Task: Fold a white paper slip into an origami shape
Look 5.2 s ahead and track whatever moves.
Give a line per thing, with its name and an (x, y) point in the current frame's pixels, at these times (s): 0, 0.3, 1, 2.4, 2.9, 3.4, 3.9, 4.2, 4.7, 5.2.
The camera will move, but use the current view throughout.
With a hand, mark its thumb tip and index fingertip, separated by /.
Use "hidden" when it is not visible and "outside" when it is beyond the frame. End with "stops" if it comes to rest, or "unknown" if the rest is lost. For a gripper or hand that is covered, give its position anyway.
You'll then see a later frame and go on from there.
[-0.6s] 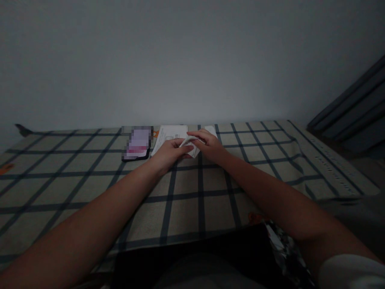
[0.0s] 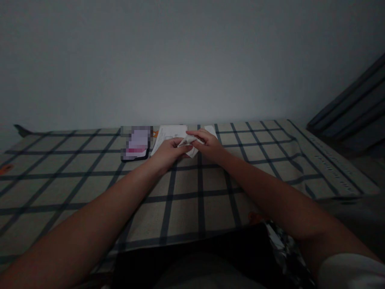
folded white paper slip: (190, 146) (188, 146) (188, 143) (184, 139) (183, 138) (183, 138) (183, 138) (182, 138) (184, 143) (191, 149)
left hand: (194, 147)/(193, 144) (193, 145)/(192, 142) (193, 148)/(192, 141) (190, 148)/(187, 138) (189, 144)/(186, 137) (188, 144)/(186, 138) (188, 145)/(186, 138) (188, 145)/(185, 138) (191, 143)/(189, 139) (194, 145)/(195, 138)
right hand: (191, 141)/(185, 134) (192, 141)/(187, 132) (191, 140)/(188, 130) (188, 147)/(191, 154) (187, 146)/(190, 155) (187, 147)/(191, 155) (187, 148)/(191, 156) (186, 150)/(190, 155) (190, 141)/(192, 137) (190, 141)/(191, 142)

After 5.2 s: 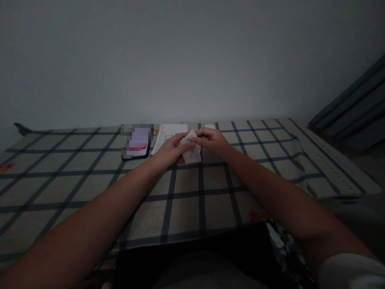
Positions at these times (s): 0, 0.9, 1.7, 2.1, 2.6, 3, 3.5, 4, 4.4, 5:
folded white paper slip: (191, 148) (189, 155) (189, 156) (189, 155) (189, 155) (186, 152) (189, 146) stops
left hand: (194, 144)/(196, 137) (190, 138)/(187, 141) (190, 138)/(189, 137) (190, 138)/(189, 138) (190, 137)/(188, 139) (188, 136)/(185, 140) (190, 139)/(190, 133) (190, 140)/(190, 135) (190, 139)/(190, 135) (192, 139)/(189, 138)

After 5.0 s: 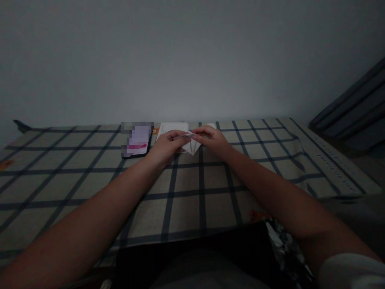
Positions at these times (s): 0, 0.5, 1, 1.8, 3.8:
folded white paper slip: (191, 144) (192, 149) (194, 151) (192, 152) (191, 157)
left hand: (192, 138)/(189, 136) (194, 142)/(192, 143) (197, 147)/(195, 149) (195, 149)/(193, 150) (197, 154)/(195, 157)
right hand: (193, 138)/(191, 135) (194, 137)/(195, 140) (193, 136)/(194, 139) (193, 139)/(192, 142) (194, 138)/(202, 147)

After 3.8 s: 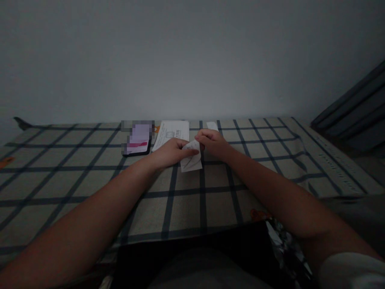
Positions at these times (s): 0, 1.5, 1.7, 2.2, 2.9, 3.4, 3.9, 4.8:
folded white paper slip: (191, 156) (189, 140) (188, 140) (189, 141) (193, 133) (194, 135) (193, 139) (192, 140)
left hand: (198, 152)/(196, 156) (194, 141)/(191, 132) (195, 142)/(190, 127) (197, 143)/(191, 126) (184, 124)/(191, 132) (191, 132)/(193, 135) (194, 136)/(193, 139) (193, 135)/(190, 138)
right hand: (195, 136)/(202, 145) (193, 135)/(194, 134) (193, 137)/(195, 136) (193, 137)/(195, 136) (197, 131)/(199, 134) (197, 132)/(199, 134) (195, 136)/(197, 137) (195, 135)/(197, 138)

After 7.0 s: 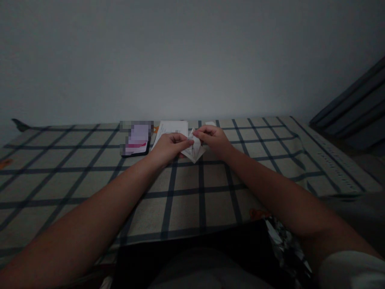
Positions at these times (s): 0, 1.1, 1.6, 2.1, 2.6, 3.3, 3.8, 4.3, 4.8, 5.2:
right hand: (193, 133)/(196, 137) (195, 130)/(198, 135) (198, 125)/(199, 134) (196, 130)/(196, 135) (194, 133)/(195, 138) (195, 132)/(195, 138) (193, 133)/(195, 139) (198, 125)/(196, 131) (191, 137)/(193, 139) (192, 135)/(194, 138)

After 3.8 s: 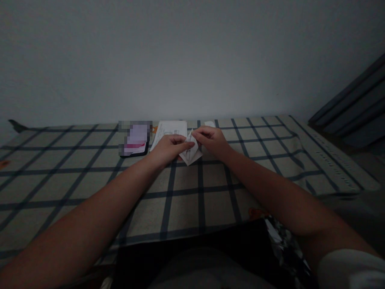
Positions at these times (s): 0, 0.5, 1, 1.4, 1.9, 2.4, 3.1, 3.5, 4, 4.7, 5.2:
folded white paper slip: (191, 149) (191, 149) (189, 147) (190, 148) (190, 150) (190, 150) (190, 153) (190, 152) (188, 147) (188, 142) (186, 142)
left hand: (195, 144)/(192, 147) (194, 144)/(191, 148) (192, 139)/(189, 144) (194, 143)/(192, 147) (194, 146)/(191, 149) (194, 144)/(192, 148) (194, 148)/(192, 151) (195, 147)/(193, 150) (192, 140)/(188, 146) (190, 135)/(186, 142) (189, 136)/(186, 141)
right hand: (192, 133)/(194, 139) (197, 124)/(195, 131) (190, 137)/(192, 139) (191, 135)/(193, 138) (194, 131)/(194, 138) (190, 138)/(194, 143) (191, 139)/(196, 140) (192, 137)/(198, 141) (190, 139)/(193, 142) (190, 138)/(194, 138) (190, 139)/(192, 138)

